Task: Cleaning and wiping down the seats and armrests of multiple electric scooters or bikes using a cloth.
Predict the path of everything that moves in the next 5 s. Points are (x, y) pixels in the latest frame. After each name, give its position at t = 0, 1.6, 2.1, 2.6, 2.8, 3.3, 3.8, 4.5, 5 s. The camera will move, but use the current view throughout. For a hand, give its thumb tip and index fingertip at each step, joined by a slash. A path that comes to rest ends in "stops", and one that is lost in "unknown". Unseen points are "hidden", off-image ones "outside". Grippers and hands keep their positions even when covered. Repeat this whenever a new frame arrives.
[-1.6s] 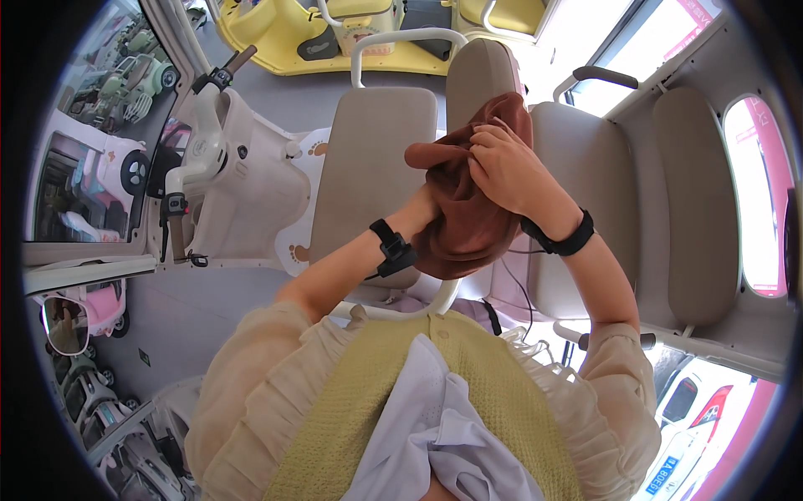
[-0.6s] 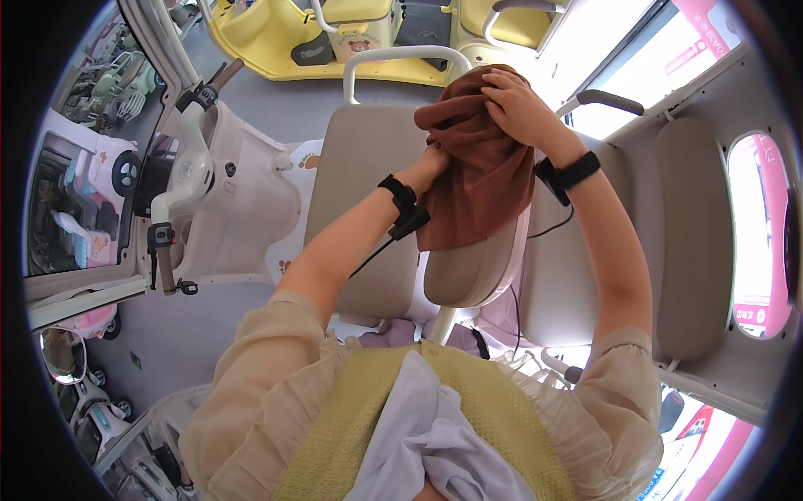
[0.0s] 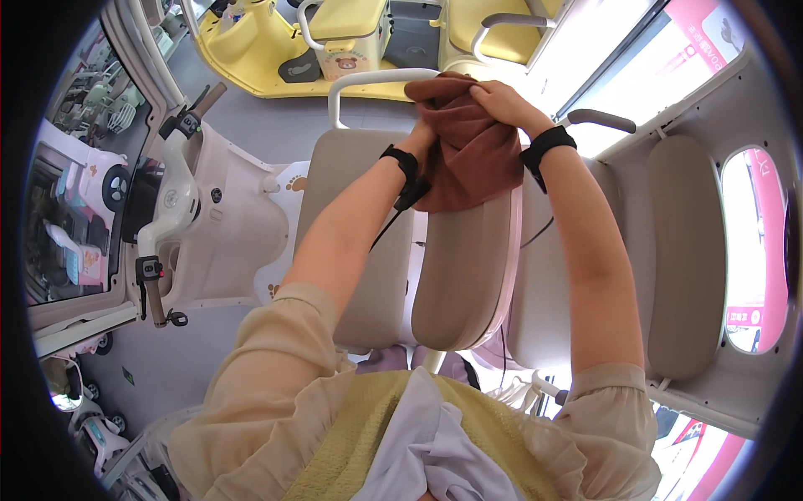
brown cleaning cloth: (467, 145) (475, 280) (451, 265) (450, 253) (442, 259) (460, 269) (369, 250) (363, 247) (360, 278)
left hand: (448, 99)/(462, 111) (447, 299)/(463, 267) (417, 265)/(422, 266) (431, 242)/(441, 244) (429, 251)/(440, 249) (417, 272)/(424, 261) (314, 219)/(316, 217) (341, 278)/(338, 253) (345, 300)/(339, 298)
right hand: (474, 91)/(471, 93) (474, 292)/(476, 264) (479, 263)/(490, 228) (461, 241)/(461, 210) (453, 259)/(455, 228) (420, 310)/(407, 288) (379, 241)/(372, 218) (382, 271)/(381, 252) (366, 302)/(374, 296)

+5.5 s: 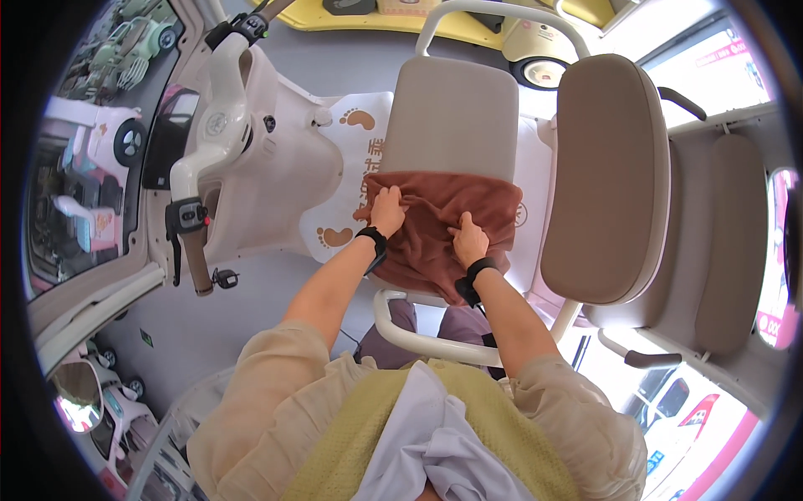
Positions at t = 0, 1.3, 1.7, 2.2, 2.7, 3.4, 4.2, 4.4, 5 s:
brown cleaning cloth: (434, 225) (445, 173) (435, 176) (431, 238) (419, 237) (443, 177) (467, 100) (464, 103) (466, 121)
left hand: (407, 206)/(400, 197) (406, 179)/(400, 167) (407, 176)/(403, 171) (414, 260)/(413, 250) (392, 264)/(398, 254) (422, 154)/(427, 149) (461, 95)/(464, 70) (458, 88)/(457, 71) (464, 154)/(472, 137)
right hand: (454, 225)/(465, 221) (476, 165)/(487, 160) (435, 202)/(447, 196) (453, 274)/(457, 270) (420, 269)/(423, 270) (474, 166)/(482, 159) (472, 121)/(489, 111) (473, 123)/(492, 112) (484, 173)/(500, 164)

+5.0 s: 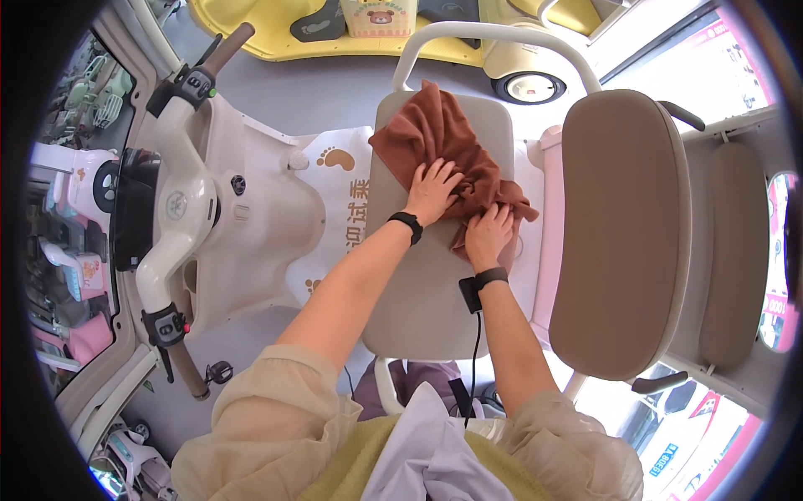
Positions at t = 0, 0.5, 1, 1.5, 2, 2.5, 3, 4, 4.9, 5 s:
brown cleaning cloth: (454, 159) (408, 267) (425, 298) (639, 278) (613, 244) (612, 220) (619, 278) (613, 234) (614, 290) (604, 301)
left hand: (454, 197)/(462, 176) (384, 283)/(387, 265) (415, 315)/(417, 298) (562, 292)/(571, 275) (570, 268)/(581, 240) (575, 239)/(576, 205) (573, 301)/(580, 280) (591, 249)/(586, 232) (590, 267)/(584, 257) (588, 263)/(582, 257)
right hand: (478, 215)/(494, 203) (418, 295)/(416, 271) (452, 308)/(454, 297) (638, 348)/(651, 345) (628, 279)/(651, 241) (640, 233)/(659, 196) (630, 320)/(645, 295) (640, 233)/(654, 193) (658, 296)/(658, 271) (665, 292)/(660, 277)

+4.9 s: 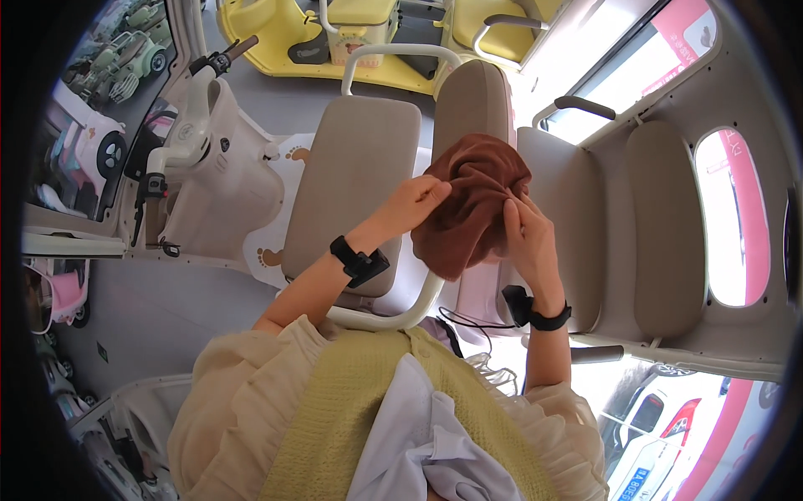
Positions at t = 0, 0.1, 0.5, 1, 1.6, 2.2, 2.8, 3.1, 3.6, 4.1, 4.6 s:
brown cleaning cloth: (470, 203) (464, 215) (473, 179) (464, 180) (469, 143) (471, 123) (488, 139) (478, 190) (395, 300) (331, 287) (322, 276)
left hand: (445, 185)/(442, 181) (443, 181)/(443, 183) (457, 124)/(448, 111) (469, 146)/(461, 124) (460, 96)/(456, 98) (458, 106)/(446, 105) (485, 117)/(473, 109) (450, 191)/(447, 183) (374, 309)/(368, 298) (310, 288)/(312, 274) (300, 277)/(302, 267)
right hand: (512, 199)/(516, 186) (522, 197)/(521, 193) (540, 143)/(550, 136) (506, 139)/(515, 135) (511, 94)/(518, 91) (497, 91)/(501, 79) (512, 127)/(508, 117) (502, 202)/(511, 196) (419, 310)/(418, 295) (324, 298)/(323, 287) (303, 291)/(304, 283)

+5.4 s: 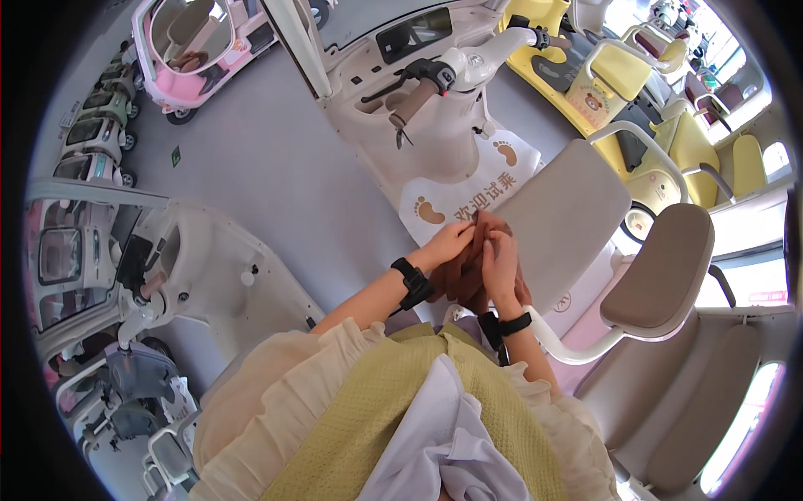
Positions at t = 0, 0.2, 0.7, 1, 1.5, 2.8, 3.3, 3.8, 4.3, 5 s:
brown cleaning cloth: (470, 263) (456, 213) (468, 241) (511, 293) (561, 336) (417, 486) outside outside outside outside
left hand: (474, 233)/(481, 233) (456, 186)/(464, 185) (492, 214)/(499, 214) (526, 283)/(537, 278) (570, 329)/(582, 325) (449, 484)/(459, 496) outside outside outside outside
right hand: (489, 244)/(492, 235) (475, 203)/(478, 192) (502, 235)/(510, 227) (524, 310)/(532, 307) (567, 351)/(583, 351) outside outside outside outside outside

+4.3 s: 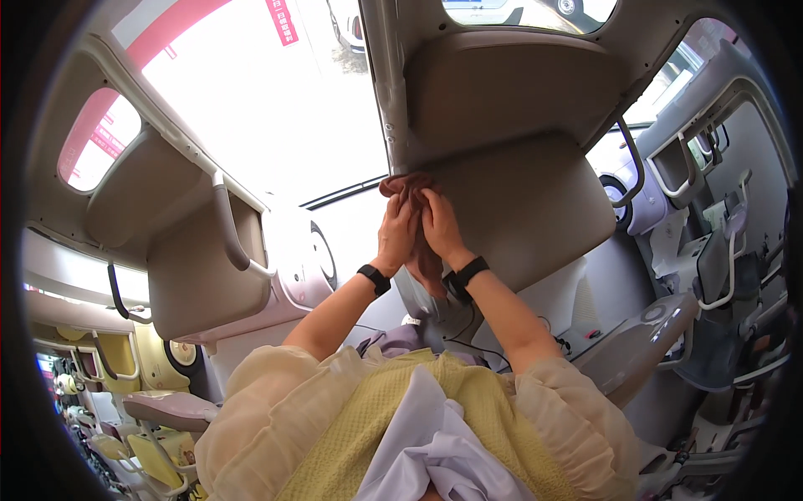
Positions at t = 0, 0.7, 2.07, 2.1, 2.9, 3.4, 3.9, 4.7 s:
brown cleaning cloth: (415, 213) (481, 134) (471, 75) (471, 76) (470, 75) (461, 82) (461, 82) (479, 82)
left hand: (417, 215)/(415, 198) (461, 122)/(454, 98) (459, 79)/(458, 65) (454, 81)/(453, 65) (460, 81)/(450, 51) (461, 173)/(469, 146) (379, 321)/(376, 329) (374, 324)/(375, 319)
right hand: (428, 208)/(425, 192) (521, 127)/(524, 110) (493, 73)/(492, 60) (490, 77)/(489, 64) (481, 65)/(488, 47) (472, 62)/(487, 46) (469, 60)/(486, 46) (506, 54)/(510, 50)

